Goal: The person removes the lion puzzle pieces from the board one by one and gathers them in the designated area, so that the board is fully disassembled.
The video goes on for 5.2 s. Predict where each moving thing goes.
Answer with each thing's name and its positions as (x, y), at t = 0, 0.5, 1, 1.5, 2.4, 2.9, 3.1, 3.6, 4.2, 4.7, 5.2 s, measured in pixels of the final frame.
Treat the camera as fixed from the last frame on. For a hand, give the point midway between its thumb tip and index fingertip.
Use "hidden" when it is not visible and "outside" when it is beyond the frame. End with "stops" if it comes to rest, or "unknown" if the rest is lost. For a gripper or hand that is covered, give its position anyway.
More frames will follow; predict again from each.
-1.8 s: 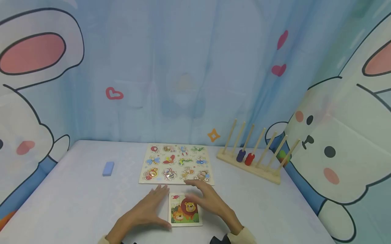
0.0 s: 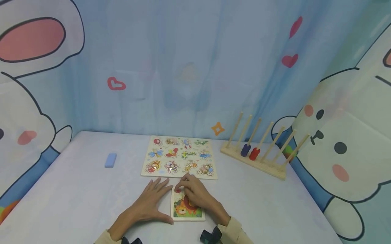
white puzzle piece with pink mark: (178, 192) (178, 192) (178, 192) (178, 192) (178, 192) (178, 192) (179, 191) (179, 190) (180, 190) (192, 183) (211, 191)
right hand: (191, 187) (191, 188) (191, 189) (191, 189) (191, 187) (191, 188) (191, 189) (191, 188) (190, 186) (203, 178) (221, 184)

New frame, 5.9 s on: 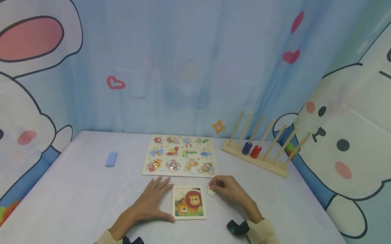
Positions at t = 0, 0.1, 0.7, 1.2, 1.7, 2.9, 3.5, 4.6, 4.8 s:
puzzle piece with lion mane edge: (188, 191) (188, 191) (188, 191) (188, 191) (188, 192) (188, 191) (189, 190) (224, 187) (224, 187)
right hand: (220, 185) (220, 183) (195, 187) (194, 192) (194, 192) (197, 190) (198, 188) (233, 185) (235, 186)

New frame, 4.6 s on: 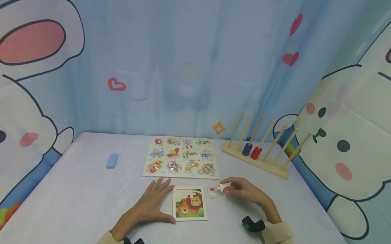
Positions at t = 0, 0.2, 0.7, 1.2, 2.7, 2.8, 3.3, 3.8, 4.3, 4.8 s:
right hand: (233, 186) (235, 187) (234, 189) (234, 190) (206, 196) stops

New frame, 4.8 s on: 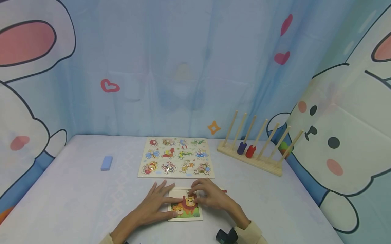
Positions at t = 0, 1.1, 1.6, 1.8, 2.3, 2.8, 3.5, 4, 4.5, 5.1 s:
corner puzzle piece with mane and leaves: (192, 193) (192, 193) (193, 192) (197, 189) (208, 184) (230, 187) (231, 191) stops
right hand: (202, 196) (202, 194) (203, 192) (206, 187) (217, 181) (238, 185) (239, 189) (239, 189) (239, 189) (226, 178)

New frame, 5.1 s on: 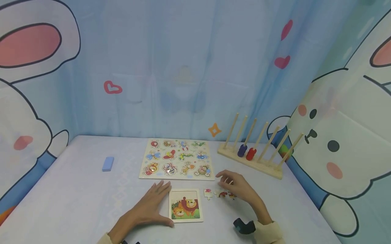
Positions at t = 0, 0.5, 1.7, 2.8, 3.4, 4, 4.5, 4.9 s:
right hand: (226, 180) (192, 197) stops

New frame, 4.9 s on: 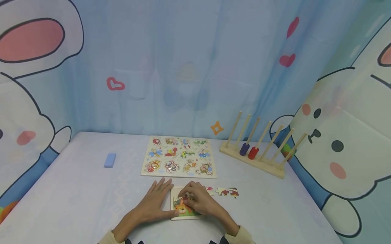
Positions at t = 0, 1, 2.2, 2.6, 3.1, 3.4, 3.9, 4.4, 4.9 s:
puzzle piece with foliage and orange ear: (178, 201) (178, 201) (212, 198) (211, 202) (211, 202) (211, 202) (212, 203) hidden hidden
right hand: (192, 197) (191, 196) (224, 192) (224, 196) (223, 196) (223, 196) (214, 190) (198, 197) (197, 199)

